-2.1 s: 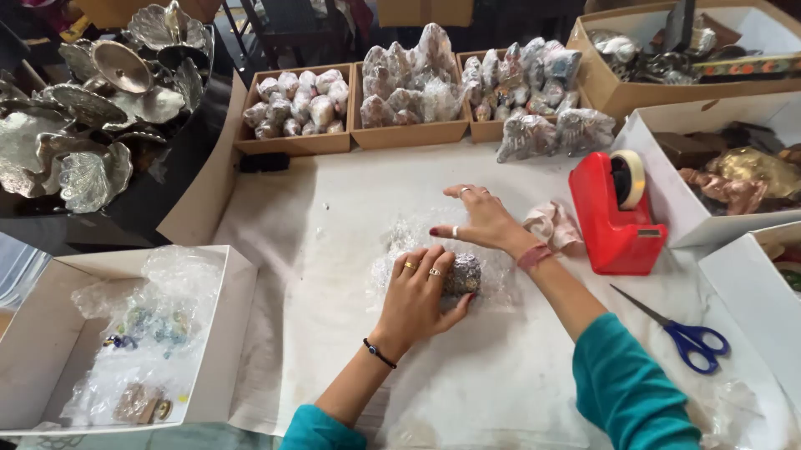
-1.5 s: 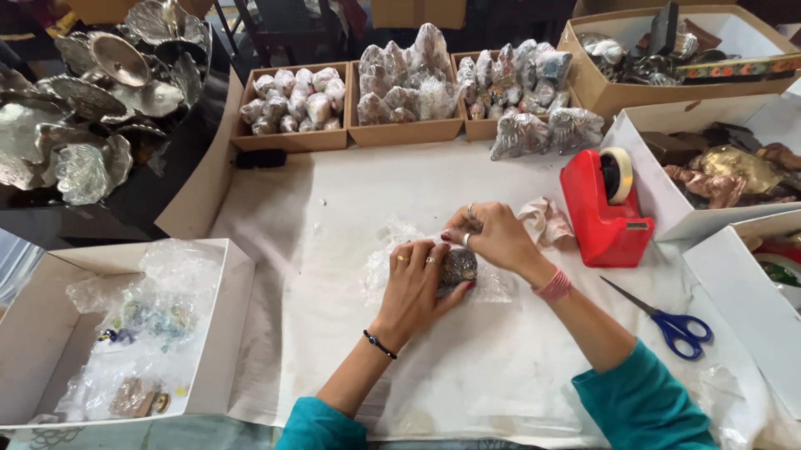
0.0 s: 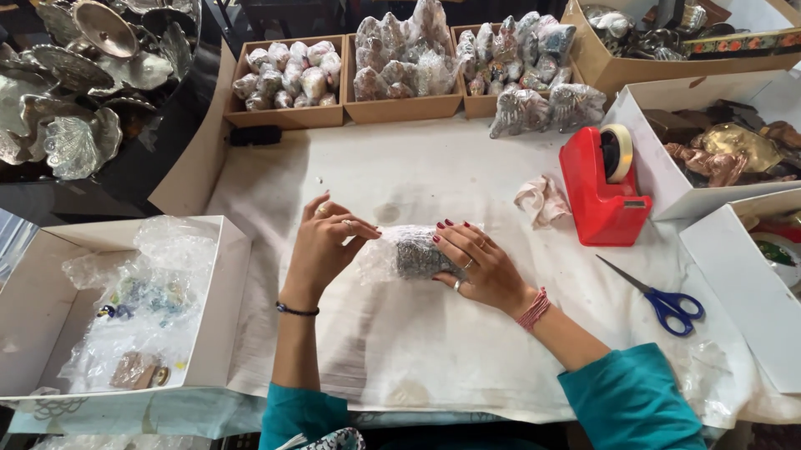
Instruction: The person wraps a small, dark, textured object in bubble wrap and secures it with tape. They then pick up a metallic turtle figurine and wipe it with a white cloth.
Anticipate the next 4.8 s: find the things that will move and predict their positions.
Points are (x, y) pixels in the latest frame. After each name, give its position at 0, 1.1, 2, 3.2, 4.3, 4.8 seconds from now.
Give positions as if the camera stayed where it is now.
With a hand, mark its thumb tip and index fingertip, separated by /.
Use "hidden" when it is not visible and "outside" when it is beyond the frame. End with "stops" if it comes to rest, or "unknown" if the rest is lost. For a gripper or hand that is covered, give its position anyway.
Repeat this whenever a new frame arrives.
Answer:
small dark textured ornament: (423, 255) (436, 248) (432, 255) (466, 235) (447, 232) (447, 232)
clear bubble wrap sheet: (413, 252) (436, 243) (426, 254) (467, 227) (443, 232) (444, 230)
left hand: (373, 235)/(377, 237) (422, 234)/(426, 223) (434, 254)/(430, 234) (462, 271)/(455, 218) (436, 227)/(439, 220) (435, 223)/(441, 219)
right hand: (436, 279)/(436, 242) (439, 267)/(442, 248) (446, 275)/(452, 254) (465, 275)/(494, 212) (677, 190)/(669, 193) (649, 239)/(639, 238)

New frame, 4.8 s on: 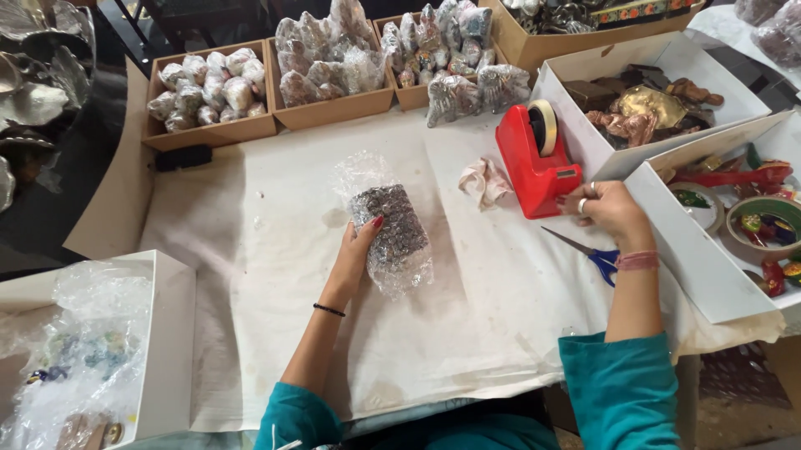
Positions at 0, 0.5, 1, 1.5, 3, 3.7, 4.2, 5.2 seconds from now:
small dark textured ornament: (389, 226) (408, 240) (416, 247) (415, 246) (397, 250) (404, 258) (411, 248) (412, 253)
clear bubble wrap sheet: (386, 225) (408, 240) (416, 247) (417, 246) (397, 250) (405, 255) (411, 246) (413, 251)
left hand: (375, 219)/(382, 214) (409, 236)/(394, 219) (432, 255)/(391, 226) (439, 266)/(392, 225) (384, 236)/(394, 211) (385, 246)/(406, 215) (387, 240)/(399, 209) (387, 239)/(401, 220)
right hand: (576, 204)/(567, 204) (469, 238)/(466, 238) (433, 247)/(435, 247) (427, 246)/(434, 240) (401, 278)/(415, 210) (404, 242)/(410, 200) (416, 233)/(417, 212) (410, 240)/(413, 220)

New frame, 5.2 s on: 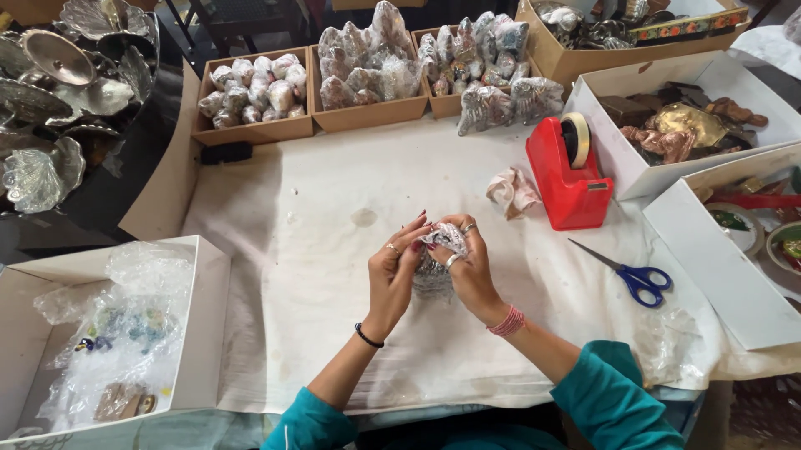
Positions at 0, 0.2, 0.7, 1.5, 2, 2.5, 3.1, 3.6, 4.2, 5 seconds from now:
left hand: (413, 245)/(428, 227) (407, 241)/(430, 227) (420, 248)/(423, 215) (418, 249)/(428, 226) (418, 250)/(430, 229) (417, 250)/(427, 230) (415, 252)/(419, 232) (415, 252)/(415, 231) (419, 254)/(426, 230) (420, 254)/(433, 242)
right hand: (436, 247)/(440, 227) (436, 245)/(440, 225) (438, 251)/(440, 230) (447, 241)/(449, 203) (436, 248)/(444, 233) (446, 249)/(439, 241) (435, 249)/(428, 234) (439, 263)/(429, 253) (428, 285)/(431, 258) (647, 158)/(642, 156)

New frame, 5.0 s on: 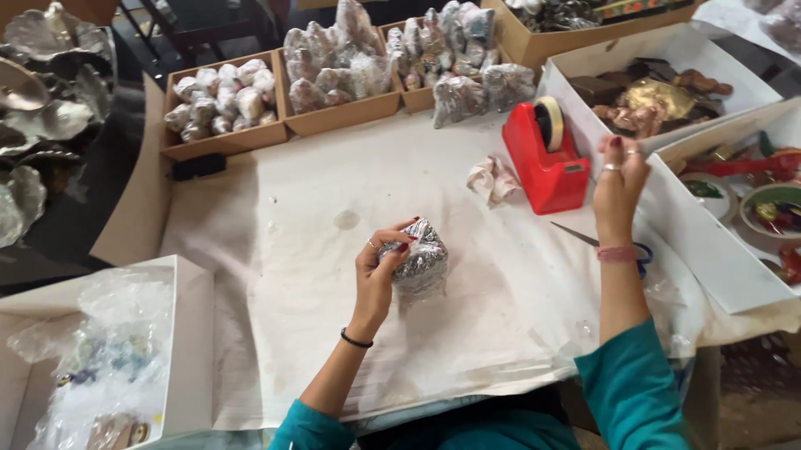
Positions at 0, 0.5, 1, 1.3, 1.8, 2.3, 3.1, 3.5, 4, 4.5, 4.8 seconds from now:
small dark textured ornament: (418, 256) (420, 257) (420, 258) (420, 259) (416, 264) (413, 261) (418, 261) (398, 228) (385, 171) (401, 170) (396, 170)
clear bubble wrap sheet: (418, 260) (420, 261) (420, 262) (420, 263) (416, 266) (414, 263) (418, 262) (397, 226) (385, 171) (401, 170) (396, 170)
left hand: (398, 255)/(410, 242) (405, 246)/(413, 248) (399, 250)/(410, 243) (394, 254)/(413, 247) (403, 257)/(402, 234) (402, 260)/(399, 234) (405, 255)/(393, 242) (367, 205)/(357, 194) (346, 180)/(336, 153) (422, 200)/(370, 148) (412, 197)/(367, 151)
right hand: (612, 140)/(608, 138) (573, 152)/(574, 152) (570, 195)/(567, 200) (521, 220)/(520, 220) (423, 247)/(418, 243) (417, 249)/(420, 236) (430, 262)/(437, 232) (449, 202)/(435, 199) (420, 175)/(412, 168) (432, 174)/(424, 160) (423, 177)/(417, 157)

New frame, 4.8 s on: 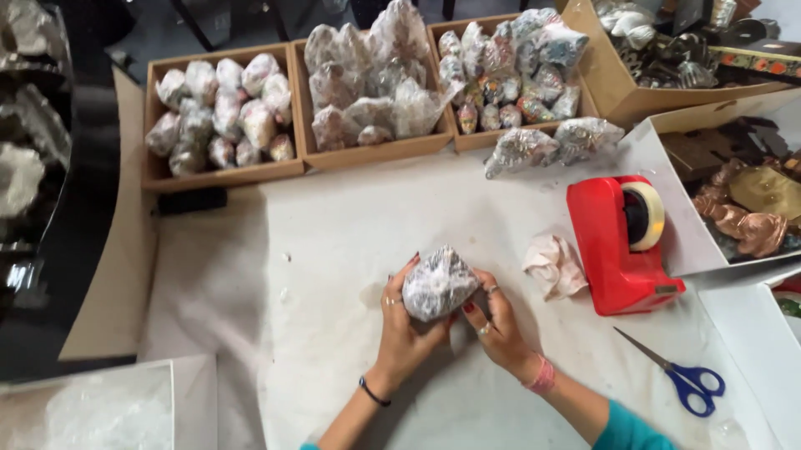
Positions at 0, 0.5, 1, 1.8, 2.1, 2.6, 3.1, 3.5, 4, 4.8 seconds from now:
small dark textured ornament: (439, 286) (448, 260) (442, 221) (430, 231) (438, 244) (449, 262) (447, 257) (443, 257) (440, 266) (444, 256)
clear bubble wrap sheet: (439, 286) (448, 260) (444, 227) (430, 243) (438, 237) (449, 257) (449, 256) (444, 256) (442, 264) (444, 254)
left hand: (450, 318)/(414, 265) (459, 288)/(421, 242) (450, 242)/(421, 216) (384, 252)/(392, 220) (392, 273)/(392, 225) (439, 269)/(420, 234) (435, 284)/(429, 279) (443, 273)/(409, 249) (438, 265)/(404, 230) (444, 295)/(419, 231)
right hand: (466, 301)/(464, 273) (461, 283)/(467, 259) (450, 266)/(476, 220) (420, 300)/(462, 223) (427, 288)/(454, 233) (433, 282)/(461, 227) (434, 281)/(458, 229) (439, 282)/(460, 228) (434, 284)/(456, 232) (427, 292)/(448, 239)

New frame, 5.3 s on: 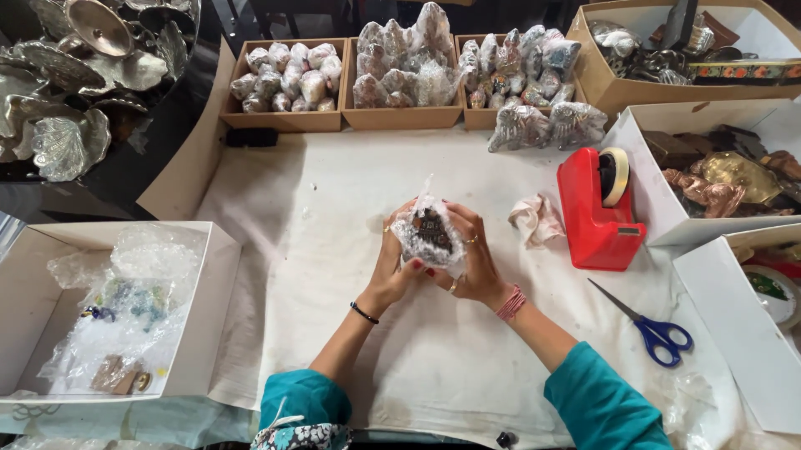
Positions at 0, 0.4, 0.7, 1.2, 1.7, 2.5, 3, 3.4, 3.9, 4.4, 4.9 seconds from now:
small dark textured ornament: (429, 235) (424, 239) (418, 244) (419, 247) (418, 247) (422, 252) (422, 251) (423, 251) (428, 237) (441, 219) (425, 227)
clear bubble wrap sheet: (429, 234) (423, 235) (416, 240) (418, 245) (416, 244) (422, 250) (422, 250) (423, 251) (426, 237) (440, 215) (425, 222)
left hand: (424, 260)/(415, 205) (397, 252)/(415, 204) (389, 250)/(418, 207) (371, 234)/(421, 203) (374, 238)/(423, 213) (386, 240)/(422, 214) (386, 234)/(430, 226) (381, 227)/(424, 242) (343, 219)/(389, 212) (458, 271)/(410, 199) (431, 231)/(409, 193)
right hand: (425, 271)/(448, 211) (434, 283)/(427, 223) (425, 280)/(424, 229) (413, 280)/(415, 239) (419, 274)/(423, 241) (419, 276)/(419, 232) (420, 270)/(428, 242) (415, 277)/(428, 220) (417, 264)/(430, 223) (468, 247)/(459, 209) (456, 264)/(443, 232)

